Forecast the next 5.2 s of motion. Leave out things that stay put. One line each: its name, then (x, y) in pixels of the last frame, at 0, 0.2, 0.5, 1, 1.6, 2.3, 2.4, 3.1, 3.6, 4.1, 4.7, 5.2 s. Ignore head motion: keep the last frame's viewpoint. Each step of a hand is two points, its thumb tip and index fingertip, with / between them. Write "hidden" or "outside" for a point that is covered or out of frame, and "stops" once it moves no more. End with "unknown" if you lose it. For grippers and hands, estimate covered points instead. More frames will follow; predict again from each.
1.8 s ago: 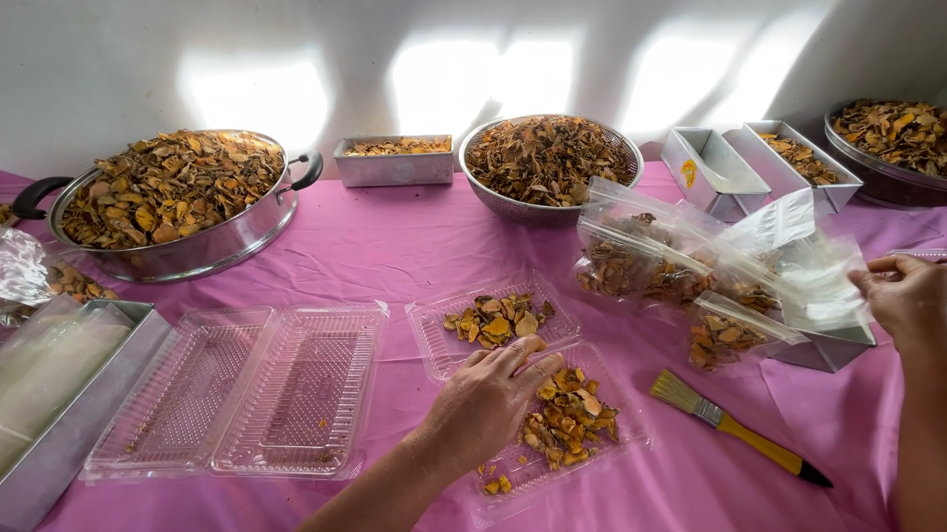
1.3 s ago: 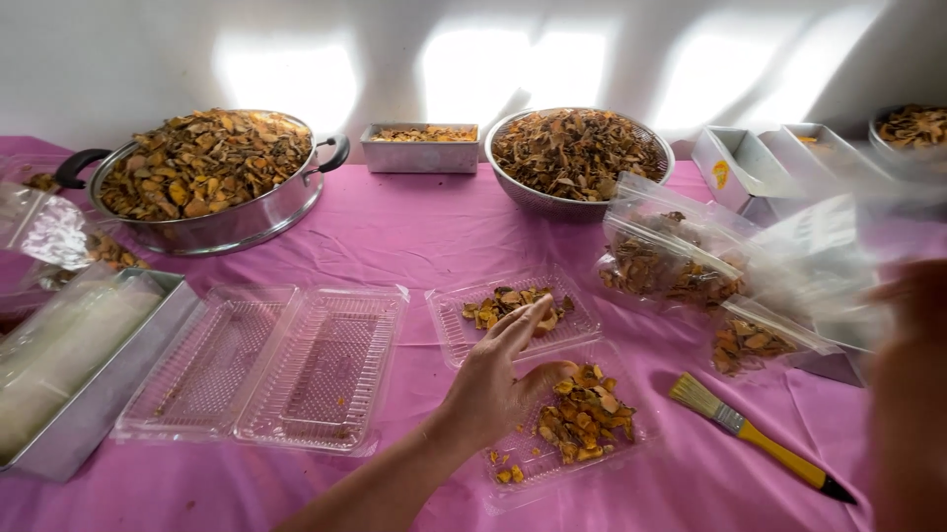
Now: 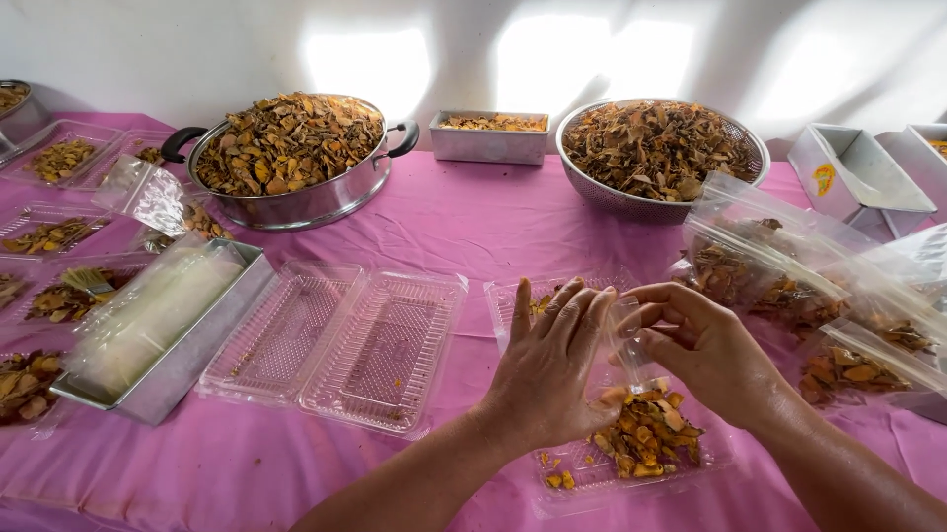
small clear zip bag: (627, 343) (624, 351) (622, 353) (596, 362) (616, 362) (623, 366) (624, 366) (616, 339) (618, 334) (622, 331) (628, 347) (622, 334)
bunch of dried yellow-brown slices: (648, 432) (648, 432) (648, 432) (629, 431) (640, 355) (636, 352) (635, 352) (608, 338) (609, 331) (602, 335) (604, 369) (593, 334)
left hand: (621, 396)/(605, 294) (621, 395)/(614, 303) (604, 392)/(610, 306) (579, 388)/(587, 304) (601, 408)/(603, 317) (608, 406)/(603, 312) (610, 407)/(603, 313) (627, 402)/(596, 301) (619, 391)/(598, 296) (626, 397)/(595, 289) (622, 407)/(605, 305) (588, 370)/(594, 295)
right hand: (636, 340)/(623, 306) (618, 349)/(611, 319) (638, 334)/(621, 325) (646, 418)/(613, 408) (637, 366)/(628, 341) (632, 365)/(629, 349) (634, 366)/(629, 345) (638, 366)/(624, 328) (630, 377)/(617, 361) (648, 375)/(633, 362) (651, 385)/(625, 380) (665, 404)/(642, 378)

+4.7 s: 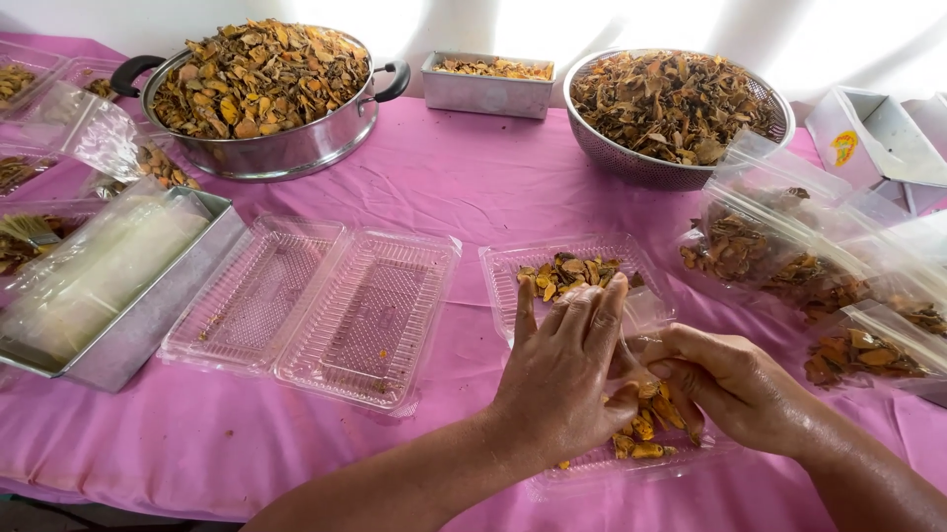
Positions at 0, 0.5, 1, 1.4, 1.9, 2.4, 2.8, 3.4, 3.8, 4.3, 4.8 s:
small clear zip bag: (639, 325) (635, 311) (629, 308) (632, 319) (635, 342) (624, 309) (632, 306) (637, 339) (613, 291) (619, 302) (619, 302)
bunch of dried yellow-brown slices: (624, 355) (611, 318) (603, 319) (606, 337) (610, 327) (616, 316) (624, 313) (606, 307) (595, 304) (596, 320) (595, 322)
left hand: (629, 388)/(620, 279) (595, 348)/(608, 267) (598, 349)/(602, 262) (609, 371)/(608, 274) (608, 392)/(624, 295) (627, 370)/(606, 263) (631, 366)/(609, 255) (615, 376)/(634, 286) (604, 339)/(593, 240) (598, 341)/(598, 251) (595, 348)/(597, 252)
right hand: (662, 367)/(633, 360) (670, 384)/(647, 355) (645, 385)/(618, 377) (673, 326)/(668, 310) (660, 334)/(658, 325) (715, 300)/(701, 285) (672, 345)/(675, 301) (637, 382)/(608, 367) (658, 347)/(646, 333) (647, 389)/(618, 358) (649, 351)/(640, 337)

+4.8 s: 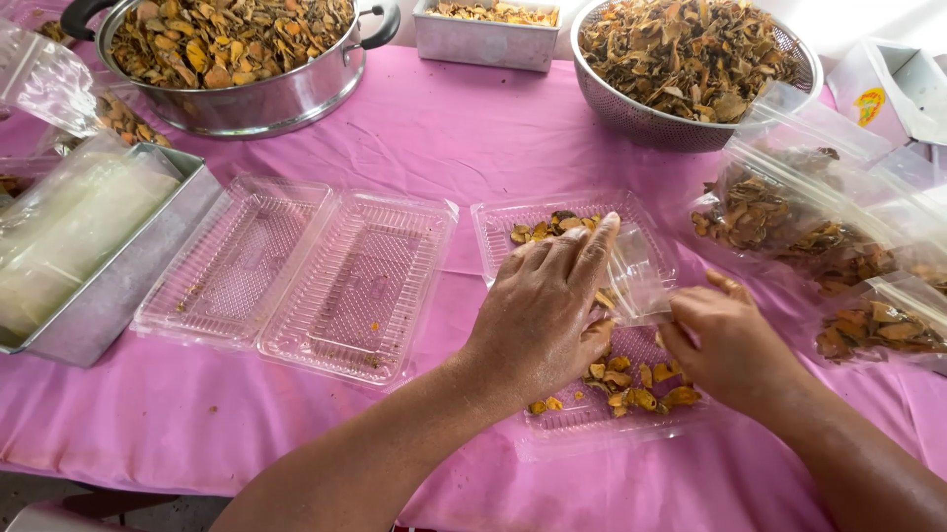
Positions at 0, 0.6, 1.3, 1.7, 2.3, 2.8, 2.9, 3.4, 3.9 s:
small clear zip bag: (633, 275) (641, 310) (637, 276) (640, 278) (652, 304) (648, 301) (646, 296) (621, 233) (626, 239)
bunch of dried yellow-brown slices: (607, 296) (615, 289) (624, 280) (627, 283) (649, 301) (627, 276) (623, 270) (600, 242) (605, 250)
left hand: (605, 323)/(612, 220) (610, 353)/(637, 257) (623, 321)/(615, 213) (620, 331)/(618, 225) (618, 341)/(639, 251) (627, 345)/(635, 244) (635, 345)/(634, 239) (611, 276)/(580, 171) (617, 281)/(588, 179)
right hand: (659, 325)/(649, 310) (665, 319)/(651, 295) (614, 376)/(585, 363) (714, 292)/(723, 245) (676, 316)/(680, 278) (646, 358)/(619, 291) (660, 343)/(644, 279) (564, 412)/(524, 363) (545, 404)/(542, 407)

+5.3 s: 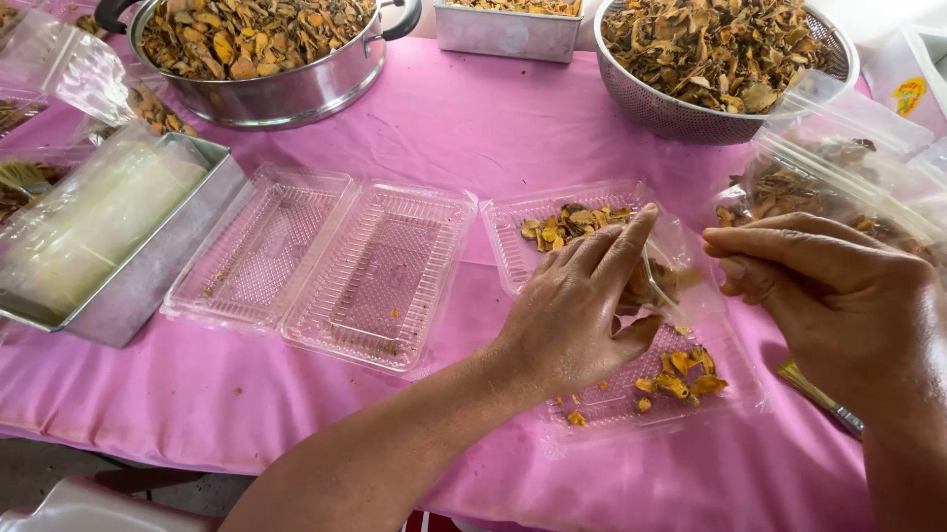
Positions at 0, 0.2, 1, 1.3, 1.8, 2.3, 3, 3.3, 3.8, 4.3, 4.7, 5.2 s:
bunch of dried yellow-brown slices: (651, 284) (652, 281) (644, 268) (644, 267) (648, 272) (645, 275) (650, 290) (656, 291) (659, 285) (647, 302) (639, 277) (643, 279)
left hand: (654, 322)/(648, 211) (657, 322)/(647, 208) (651, 304)/(640, 197) (642, 305)/(640, 196) (645, 309)/(644, 202) (641, 311)/(642, 207) (637, 330)/(653, 224) (641, 330)/(655, 222) (648, 326)/(652, 220) (653, 334)/(656, 226) (650, 310)/(640, 201) (643, 307)/(647, 202)
right hand: (724, 261)/(714, 236) (769, 236)/(750, 227) (699, 306)/(692, 318) (690, 362)/(659, 338) (689, 374)/(673, 377) (694, 365)/(680, 368) (687, 284)/(693, 251) (702, 268)/(700, 243) (709, 278)/(691, 259) (674, 335)/(639, 312) (736, 290)/(704, 244) (719, 360)/(665, 340)

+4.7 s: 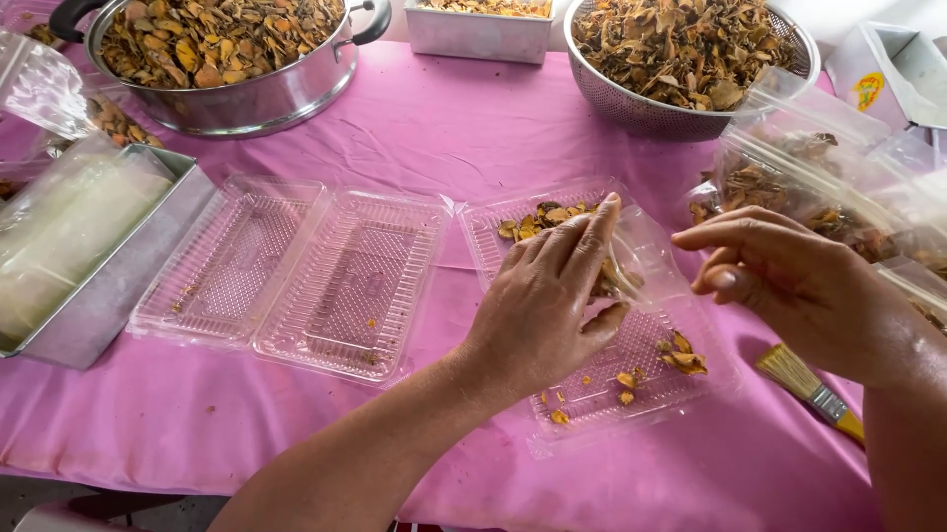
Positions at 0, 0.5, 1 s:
right hand: (710, 287)/(678, 242) (699, 355)/(646, 338) (686, 360)/(687, 364)

